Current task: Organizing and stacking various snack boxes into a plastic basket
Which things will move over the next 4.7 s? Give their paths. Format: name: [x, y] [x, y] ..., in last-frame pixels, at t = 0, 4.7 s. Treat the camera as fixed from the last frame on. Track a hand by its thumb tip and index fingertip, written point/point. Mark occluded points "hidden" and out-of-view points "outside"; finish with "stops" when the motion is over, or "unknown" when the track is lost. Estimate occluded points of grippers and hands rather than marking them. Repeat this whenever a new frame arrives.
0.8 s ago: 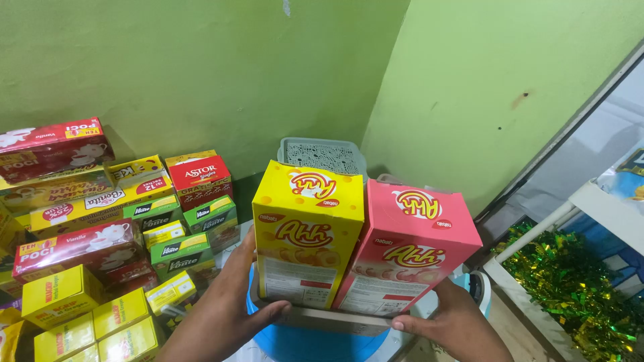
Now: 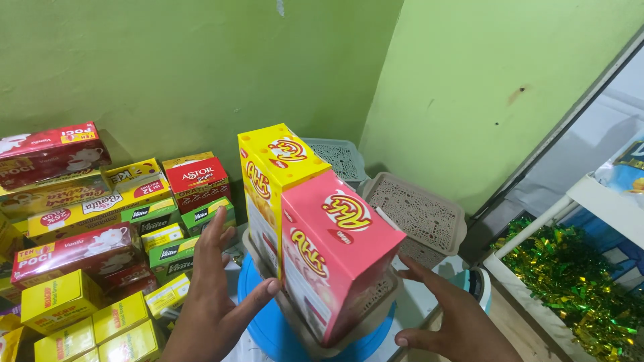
yellow Ahh snack box: [270, 186] [366, 177]
pink Ahh snack box: [332, 251] [295, 173]
beige lidded plastic basket: [337, 317] [324, 269]
blue round turntable: [292, 327] [321, 329]
left hand: [274, 282]/[225, 212] [158, 271]/[154, 237]
right hand: [395, 339]/[406, 253] [521, 290]/[501, 256]

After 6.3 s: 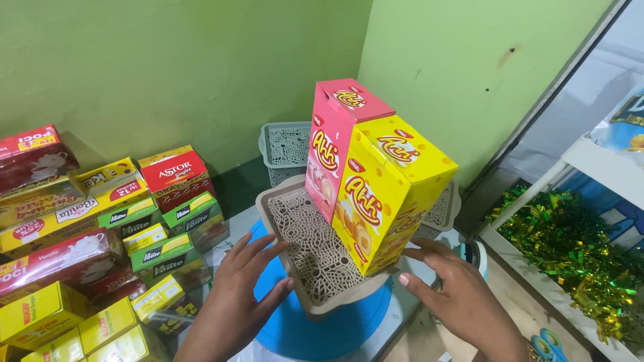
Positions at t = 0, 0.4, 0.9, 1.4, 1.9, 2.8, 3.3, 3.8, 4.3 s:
yellow Ahh snack box: [386, 193] [386, 196] [380, 218] [346, 233] [331, 234] [288, 225] [289, 227] [289, 225] [254, 202]
pink Ahh snack box: [337, 141] [340, 142] [381, 125] [410, 148] [412, 169] [396, 223] [395, 223] [397, 224] [348, 244]
beige lidded plastic basket: [324, 251] [323, 252] [317, 252] [296, 260] [286, 268] [318, 305] [317, 305] [319, 306] [294, 306]
blue round turntable: [317, 320] [316, 323] [317, 327] [313, 331] [317, 335] [316, 331] [316, 333] [315, 334] [300, 332]
left hand: [291, 284]/[287, 245] [291, 287]/[285, 246] [292, 290]/[288, 250] [290, 286]/[275, 236] [296, 299]/[265, 227] [270, 292]/[264, 241] [268, 298]/[263, 239] [279, 304]/[251, 227] [265, 294]/[179, 205]
right hand: [403, 275]/[401, 255] [396, 282]/[394, 258] [398, 292]/[389, 294] [396, 284]/[393, 250] [384, 295]/[379, 271] [393, 292]/[397, 254] [388, 282]/[388, 261] [389, 295]/[396, 263] [397, 317]/[391, 260]

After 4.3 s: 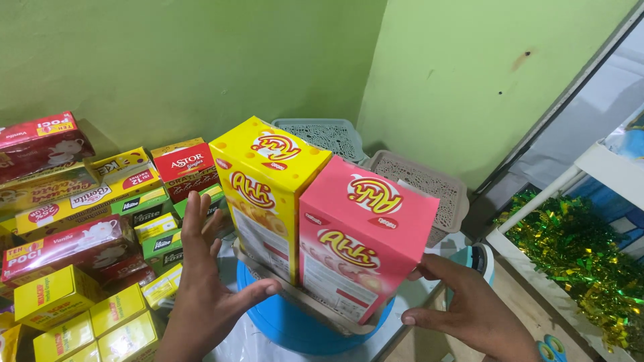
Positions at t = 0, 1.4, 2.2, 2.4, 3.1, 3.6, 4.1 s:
yellow Ahh snack box: [267, 194] [353, 149] [391, 179] [398, 189] [390, 177] [351, 147] [377, 162]
pink Ahh snack box: [357, 239] [278, 155] [332, 139] [347, 136] [331, 138] [277, 158] [306, 141]
beige lidded plastic basket: [302, 299] [315, 248] [326, 247] [326, 247] [323, 246] stops
blue round turntable: [307, 324] [318, 311] [319, 315] [317, 318] [316, 314] stops
left hand: [275, 285]/[193, 194] [253, 253]/[204, 199] [294, 279]/[286, 235] [297, 281]/[288, 236] [293, 285]/[288, 240] [278, 269]/[247, 210] [294, 278]/[269, 217]
right hand: [403, 314]/[398, 258] [387, 305]/[382, 253] [373, 344]/[356, 287] outside/[339, 304] [377, 338]/[361, 288] [378, 303]/[372, 259] [369, 338]/[356, 289]

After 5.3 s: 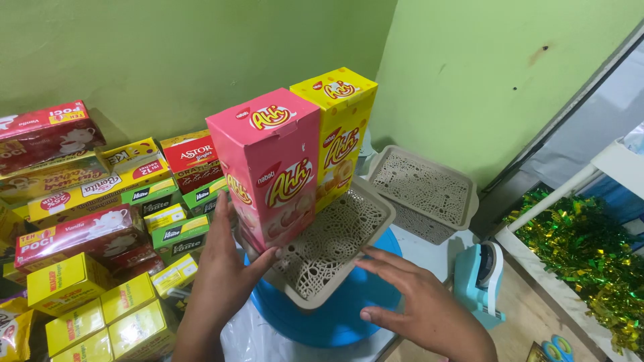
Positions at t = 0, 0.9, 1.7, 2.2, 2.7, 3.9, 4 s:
yellow Ahh snack box: [337, 133] [335, 133] [337, 132] [347, 134] [377, 145] [410, 198] [410, 199]
pink Ahh snack box: [270, 169] [269, 172] [272, 170] [276, 165] [300, 141] [380, 122] [382, 122]
beige lidded plastic basket: [324, 246] [325, 248] [325, 248] [325, 245] [326, 238] [335, 240] [334, 238]
left hand: [277, 253]/[221, 191] [272, 254]/[248, 204] [276, 252]/[247, 198] [277, 248]/[217, 194] [284, 251]/[239, 196] [297, 271]/[287, 222] [298, 271]/[287, 223]
right hand: [360, 311]/[352, 262] [361, 321]/[349, 267] [361, 320]/[347, 266] [354, 332]/[342, 277] [381, 313]/[371, 258] [416, 306]/[415, 276] [415, 306]/[418, 274]

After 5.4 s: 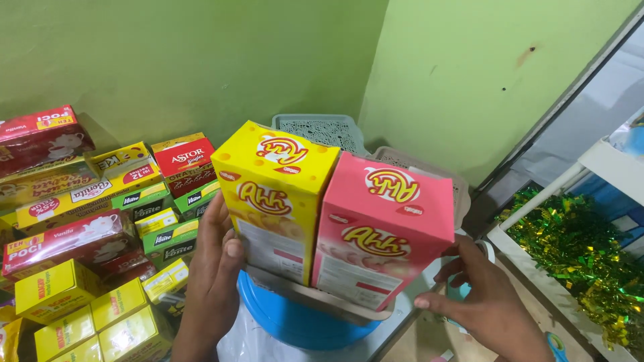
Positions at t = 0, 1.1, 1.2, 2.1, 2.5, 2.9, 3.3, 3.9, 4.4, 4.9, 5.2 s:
yellow Ahh snack box: [272, 199] [329, 137] [339, 138] [378, 155] [379, 155] [379, 155] [379, 155] [379, 155] [379, 155] [379, 155] [374, 153]
pink Ahh snack box: [378, 231] [260, 172] [268, 163] [303, 138] [304, 138] [304, 138] [304, 138] [304, 138] [304, 138] [304, 138] [299, 139]
beige lidded plastic basket: [314, 300] [316, 249] [318, 246] [321, 241] stops
blue round turntable: [307, 322] [322, 310] stops
left hand: [234, 236]/[221, 192] [215, 242]/[176, 198] [220, 240]/[177, 198] [256, 257]/[258, 224] [258, 259]/[254, 222] [267, 257]/[273, 228] [267, 261]/[266, 231] [264, 259]/[258, 237] [271, 265]/[272, 233] [273, 267]/[278, 235] [267, 265]/[277, 239]
right hand: [417, 301]/[432, 244] [380, 325]/[372, 263] [382, 318]/[379, 256] [380, 324]/[373, 270] [381, 323]/[373, 270] [379, 322]/[372, 271] [378, 322]/[372, 270] [378, 324]/[370, 271] [378, 321]/[370, 271] [379, 323]/[371, 271] [381, 317]/[374, 267]

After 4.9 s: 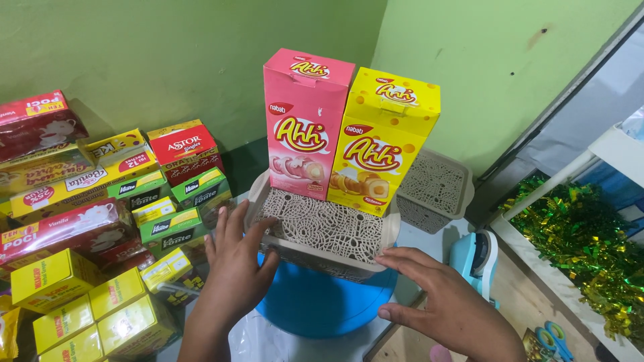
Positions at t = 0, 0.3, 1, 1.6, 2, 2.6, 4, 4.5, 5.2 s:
yellow Ahh snack box: [381, 142] [377, 139] [369, 134] [402, 171] [404, 193] [366, 212] [290, 205] [301, 203] [304, 205]
pink Ahh snack box: [304, 124] [298, 125] [288, 129] [349, 118] [380, 111] [429, 121] [407, 215] [409, 210] [414, 209]
beige lidded plastic basket: [322, 229] [322, 228] [320, 229] [327, 231] [324, 231] [306, 234] [323, 284] stops
blue round turntable: [322, 295] [321, 295] [321, 295] [320, 303] [320, 306] [313, 311] [313, 304] [318, 301] [318, 302]
left hand: [273, 256]/[278, 224] [267, 254]/[277, 228] [269, 254]/[276, 223] [282, 252]/[288, 227] [286, 252]/[290, 226] [291, 251]/[286, 212] [272, 250]/[280, 202] [289, 245]/[289, 205] [292, 256]/[285, 204]
right hand: [380, 312]/[372, 260] [383, 307]/[375, 256] [378, 296]/[376, 247] [383, 331]/[368, 277] [404, 292]/[410, 268] [388, 318]/[380, 289] [404, 265]/[402, 216] [395, 257]/[395, 219] [394, 258]/[401, 213]

